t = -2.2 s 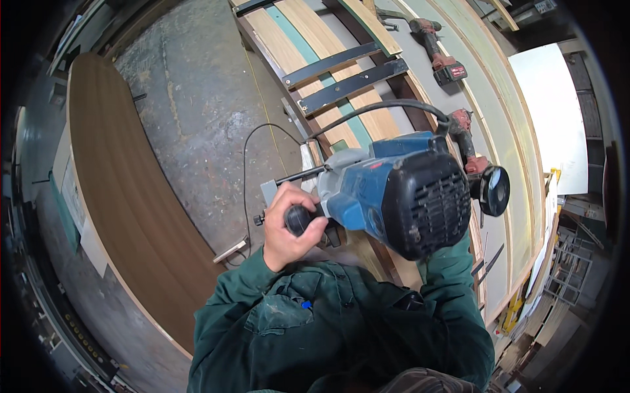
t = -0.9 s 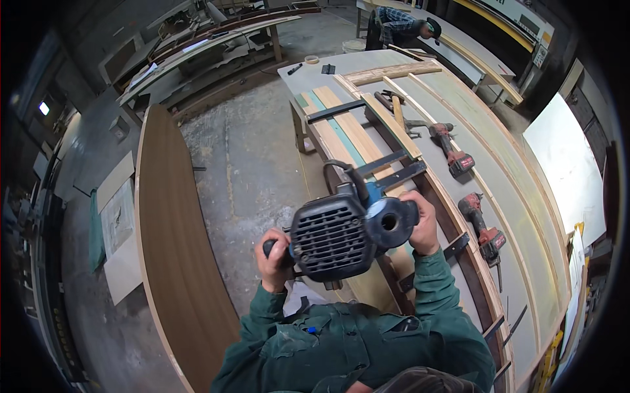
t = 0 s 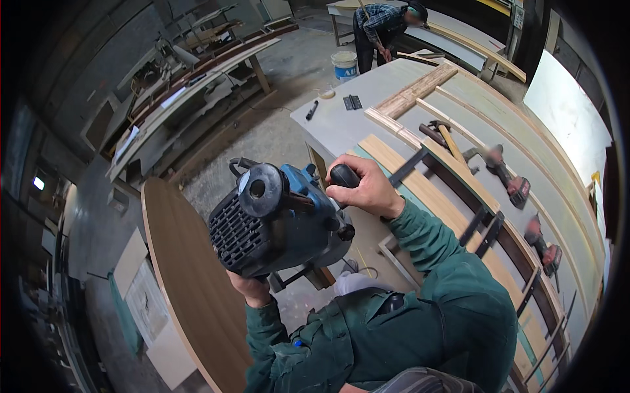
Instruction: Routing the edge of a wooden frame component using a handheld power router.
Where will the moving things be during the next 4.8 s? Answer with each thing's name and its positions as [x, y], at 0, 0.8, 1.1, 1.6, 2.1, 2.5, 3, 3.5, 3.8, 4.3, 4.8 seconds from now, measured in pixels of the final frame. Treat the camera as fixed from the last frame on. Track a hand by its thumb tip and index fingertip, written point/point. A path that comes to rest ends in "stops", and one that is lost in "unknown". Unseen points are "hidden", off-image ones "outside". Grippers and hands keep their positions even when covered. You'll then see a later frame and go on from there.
blue and black power router: [281, 224] [327, 103] [345, 113] [353, 108] stops
red cordless impact driver: [542, 246] [542, 246] [542, 246] [542, 246] [542, 246] [542, 246] [542, 246] [542, 246] [542, 246] [533, 238] [573, 280]
left hand: [227, 258]/[234, 235] [306, 98]/[307, 104] [327, 107]/[324, 113] [331, 108]/[326, 121] [313, 82]/[313, 75] [451, 212]/[463, 203] [479, 315]/[495, 301] [477, 336]/[496, 320] [477, 334]/[496, 312] [481, 341]/[491, 319] [481, 340]/[492, 313]
right hand: [330, 193]/[332, 181] [357, 99]/[362, 99] [373, 110]/[377, 113] [381, 103]/[393, 104] [373, 230]/[383, 215] outside outside [515, 353]/[521, 345] [554, 278]/[560, 266] [529, 242]/[532, 221] [565, 279]/[564, 269]

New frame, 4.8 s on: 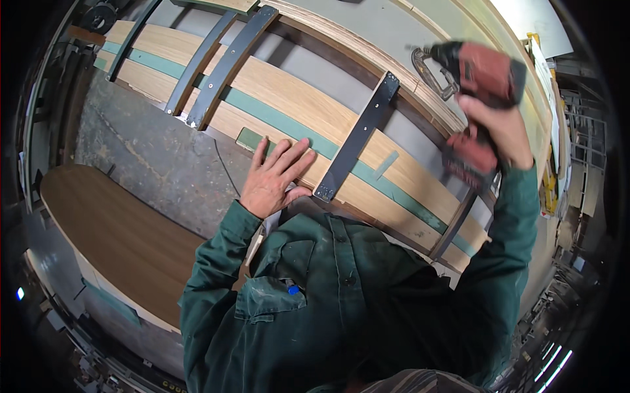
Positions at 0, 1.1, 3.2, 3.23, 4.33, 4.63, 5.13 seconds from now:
red cordless impact driver: [484, 110] [255, 62] [249, 61] [249, 61] [246, 63] stops
left hand: [309, 195]/[312, 152] [338, 208]/[341, 150] [338, 210]/[341, 152] [337, 210]/[341, 151] [277, 174]/[266, 115] stops
right hand: [462, 102]/[459, 86] [230, 75]/[236, 66] [229, 78]/[237, 66] [229, 79]/[237, 67] [199, 85]/[212, 67] [209, 79]/[225, 69] [213, 78]/[230, 66]

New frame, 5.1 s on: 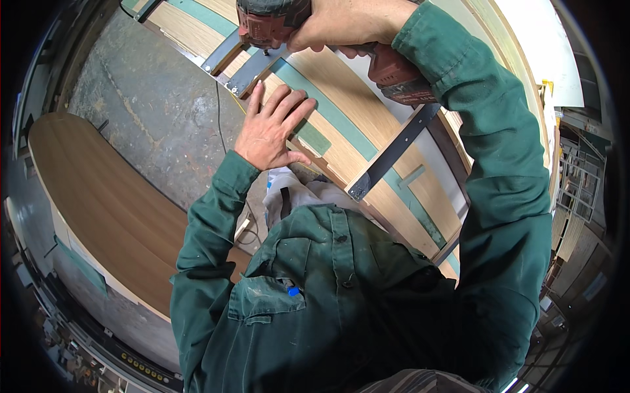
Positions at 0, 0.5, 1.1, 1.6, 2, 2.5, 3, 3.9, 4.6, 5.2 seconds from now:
red cordless impact driver: [333, 41] [329, 41] [331, 36] [331, 36] [329, 38] [350, 53] [483, 129] [480, 145] stops
long ladder-like routing jig with black crossbars: [394, 150] [394, 150] [394, 150] [394, 150] [394, 150] [394, 150] [394, 150] [404, 153] [405, 161] [405, 161]
left hand: [309, 163]/[312, 100] [312, 162]/[313, 100] [310, 160]/[314, 101] [309, 160]/[315, 101] [310, 161]/[315, 101] [312, 162]/[312, 101] [283, 112]/[287, 78] [255, 49]/[239, 48] [247, 23]/[230, 19] [237, 17]/[229, 10]
right hand: [297, 44]/[311, 39] [300, 47]/[317, 42] [300, 49]/[310, 42] [300, 49]/[308, 40] [297, 49]/[310, 43] [335, 65]/[335, 48] [478, 124]/[488, 98] [438, 249]/[451, 241] [399, 288]/[412, 284] [385, 291]/[396, 286]

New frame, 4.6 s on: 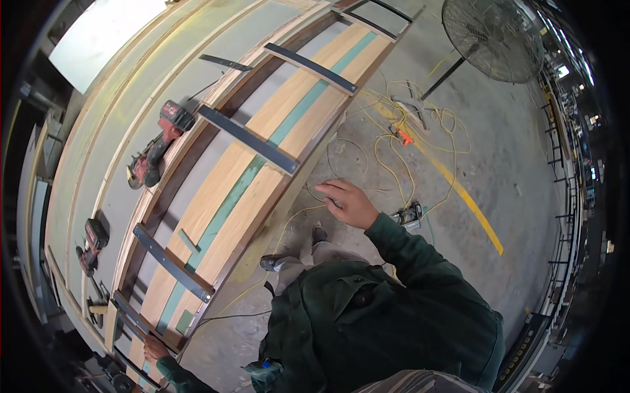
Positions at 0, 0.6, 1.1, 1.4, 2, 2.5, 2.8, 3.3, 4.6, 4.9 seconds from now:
left hand: [148, 333]/[148, 340] [146, 338]/[144, 340] [150, 339]/[147, 339] [150, 336]/[150, 341] [150, 335]/[151, 341] [150, 335]/[152, 342] [152, 333]/[151, 340] [155, 333]/[151, 336] [127, 318]/[132, 320] [203, 223]/[207, 214]
right hand: [328, 201]/[317, 188] [347, 203]/[338, 191] [335, 207]/[326, 195] [335, 203]/[326, 192] [330, 208]/[321, 197] [328, 214]/[319, 203] [330, 216]/[322, 205] [334, 214]/[325, 206] [357, 192]/[351, 182] [391, 157]/[387, 146]

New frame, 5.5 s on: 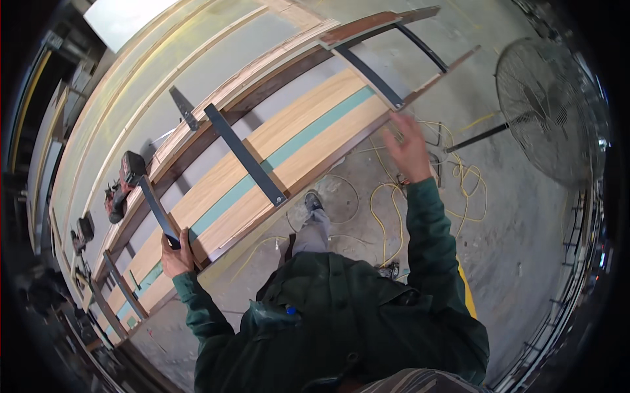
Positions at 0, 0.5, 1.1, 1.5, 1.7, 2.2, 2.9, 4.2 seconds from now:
long ladder-like routing jig with black crossbars: [124, 285] [121, 265] [124, 273] [125, 273] [127, 271] stops
left hand: [184, 231]/[164, 234] [183, 233]/[170, 238] [191, 225]/[177, 226] [192, 222]/[177, 224] [204, 241]/[180, 229] [212, 268]/[184, 245] [215, 268]/[217, 259] [183, 299]/[178, 293]
right hand: [384, 135]/[390, 114] [375, 89]/[383, 82] [385, 82]/[390, 78] [384, 79]/[390, 78] [385, 79]/[390, 78] [384, 78]/[390, 72] [238, 275]/[231, 264] [185, 240]/[177, 239]

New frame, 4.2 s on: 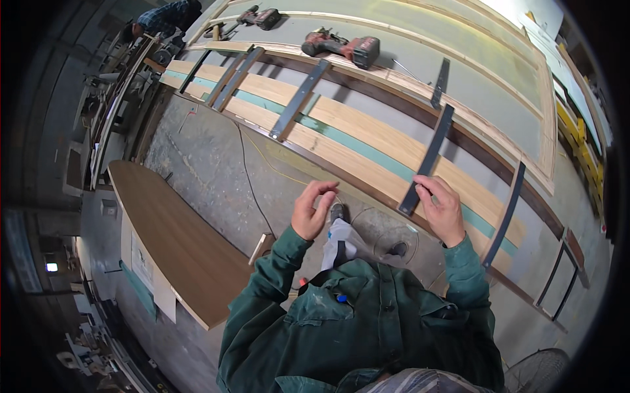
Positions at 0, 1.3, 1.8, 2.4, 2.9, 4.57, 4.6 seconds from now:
small narrow green spacer strip: [311, 104] [389, 172] [449, 223] [440, 219] [442, 223] [469, 221] [469, 221]
left hand: [332, 194]/[335, 184] [358, 169]/[371, 162] [392, 228]/[409, 180] [393, 218]/[405, 177] stops
right hand: [421, 188]/[419, 178] [396, 212]/[406, 197] [440, 231]/[446, 223] [439, 227]/[438, 222] [435, 226]/[433, 222] [442, 235]/[450, 226] [440, 241]/[447, 232]

